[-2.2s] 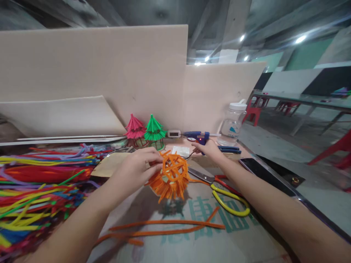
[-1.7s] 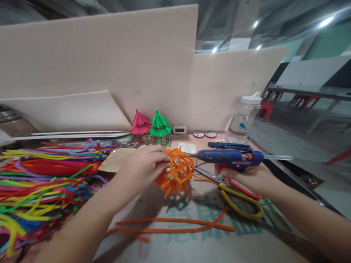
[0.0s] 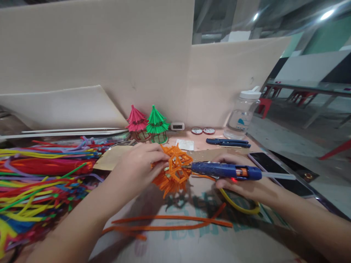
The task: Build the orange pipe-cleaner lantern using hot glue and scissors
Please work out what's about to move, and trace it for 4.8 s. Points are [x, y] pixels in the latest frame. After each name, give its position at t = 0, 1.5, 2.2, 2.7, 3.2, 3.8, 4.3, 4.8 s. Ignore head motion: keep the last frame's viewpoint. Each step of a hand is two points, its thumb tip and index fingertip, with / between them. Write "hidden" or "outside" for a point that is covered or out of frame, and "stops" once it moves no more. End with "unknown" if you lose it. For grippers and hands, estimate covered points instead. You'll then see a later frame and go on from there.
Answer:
orange pipe-cleaner lantern: [174, 171] [178, 174] [179, 175] [179, 175] [174, 171] [165, 166] stops
left hand: [166, 158]/[168, 162] [169, 163]/[174, 167] [172, 164]/[177, 171] [172, 164]/[177, 171] [163, 158]/[168, 161] [154, 152]/[158, 155] stops
right hand: [210, 184]/[215, 173] [218, 190]/[218, 181] [212, 192]/[214, 171] [213, 191]/[214, 171] [219, 184]/[215, 176] [216, 188]/[212, 169] stops

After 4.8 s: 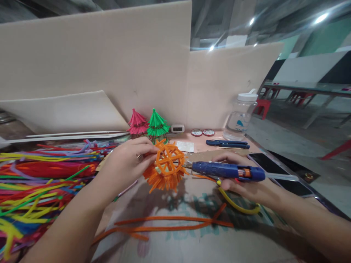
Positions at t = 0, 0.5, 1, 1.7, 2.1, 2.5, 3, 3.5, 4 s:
orange pipe-cleaner lantern: [166, 167] [165, 167] [164, 166] [186, 176] [185, 177] [185, 177] [185, 177] [186, 177] [191, 183]
blue hot glue gun: [227, 172] [227, 171] [222, 168] [192, 141] stops
short orange pipe-cleaner piece: hidden hidden hidden hidden [163, 144] [191, 146] [185, 151] [191, 150] [191, 155]
left hand: [155, 153]/[160, 156] [153, 153]/[158, 156] [152, 152]/[158, 155] [174, 165]/[178, 163] [155, 147]/[155, 142] [176, 146]/[173, 150] [177, 151]/[173, 155] [175, 171]/[179, 162] [176, 164]/[180, 174]
right hand: [216, 185]/[212, 168] [213, 184]/[211, 167] [211, 179]/[210, 168] [191, 142]/[191, 139] [209, 148]/[208, 145] [209, 142]/[205, 141] [195, 150]/[197, 155] [206, 150]/[207, 155] [204, 157]/[207, 163]

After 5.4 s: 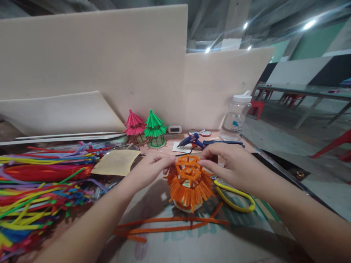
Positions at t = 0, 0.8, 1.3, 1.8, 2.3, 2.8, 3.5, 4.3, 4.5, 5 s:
orange pipe-cleaner lantern: [189, 183] [190, 183] [190, 183] [187, 187] [185, 195] [184, 199] [183, 200] [188, 192] [190, 191] [194, 192]
left hand: [177, 158]/[171, 177] [180, 162]/[174, 176] [171, 151]/[171, 168] [175, 159]/[174, 151] [184, 174]/[189, 174] [185, 180]/[185, 182] [183, 177]/[186, 179] [173, 186]/[171, 173] [177, 184]/[174, 172] [181, 182]/[180, 172]
right hand: [201, 161]/[203, 166] [204, 156]/[208, 163] [207, 160]/[217, 165] [199, 171]/[197, 172] [193, 185]/[191, 190] [190, 191]/[189, 196] [189, 190]/[188, 195] [211, 163]/[220, 163] [218, 152]/[223, 162] [219, 161]/[227, 166]

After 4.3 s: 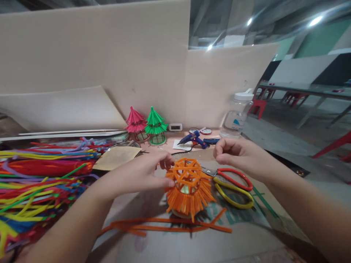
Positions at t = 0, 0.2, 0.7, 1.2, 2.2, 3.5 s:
orange pipe-cleaner lantern: [188, 187] [189, 187] [193, 188] [194, 186] [197, 188] [187, 181]
left hand: [173, 182]/[171, 169] [177, 180]/[175, 168] [181, 178]/[180, 168] [190, 182]/[189, 181] [191, 185]/[193, 181] [179, 169]/[186, 169]
right hand: [211, 160]/[220, 160] [218, 149]/[223, 158] [219, 157]/[227, 162] [212, 188]/[214, 189] [215, 180]/[209, 185] [207, 163]/[212, 168]

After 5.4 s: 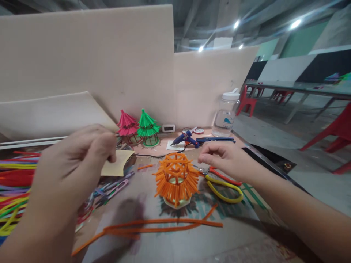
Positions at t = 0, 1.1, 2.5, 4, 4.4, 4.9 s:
orange pipe-cleaner lantern: [176, 180] [173, 194] [173, 192] [180, 184] stops
left hand: [112, 139]/[122, 151] [175, 176]/[175, 179] [171, 181]/[181, 183] [171, 173]/[174, 182] [173, 176]/[173, 185] [172, 173]/[176, 179]
right hand: [196, 158]/[199, 164] [181, 185]/[179, 192] [181, 187]/[180, 191] [190, 170]/[184, 173] stops

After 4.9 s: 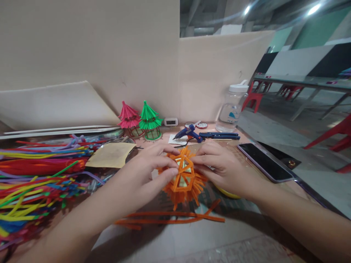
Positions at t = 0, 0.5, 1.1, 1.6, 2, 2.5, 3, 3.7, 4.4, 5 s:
orange pipe-cleaner lantern: [183, 178] [181, 175] [183, 171] [182, 178] [184, 181] [182, 191] [184, 176] [185, 180] [183, 180] [183, 177]
left hand: [174, 167]/[179, 173] [150, 141]/[140, 164] [147, 147]/[148, 168] [163, 148]/[152, 160] [168, 152]/[173, 147] [183, 169]/[183, 175] [143, 137]/[142, 132] [176, 165]/[179, 166] [180, 169]/[178, 179] [171, 153]/[177, 157]
right hand: [194, 164]/[187, 167] [194, 161]/[191, 166] [194, 156]/[191, 161] [191, 158]/[188, 163] [195, 160]/[189, 166] [194, 172]/[186, 179] [196, 156]/[191, 162] [195, 160]/[190, 166] [194, 162]/[188, 167] [194, 159]/[190, 165]

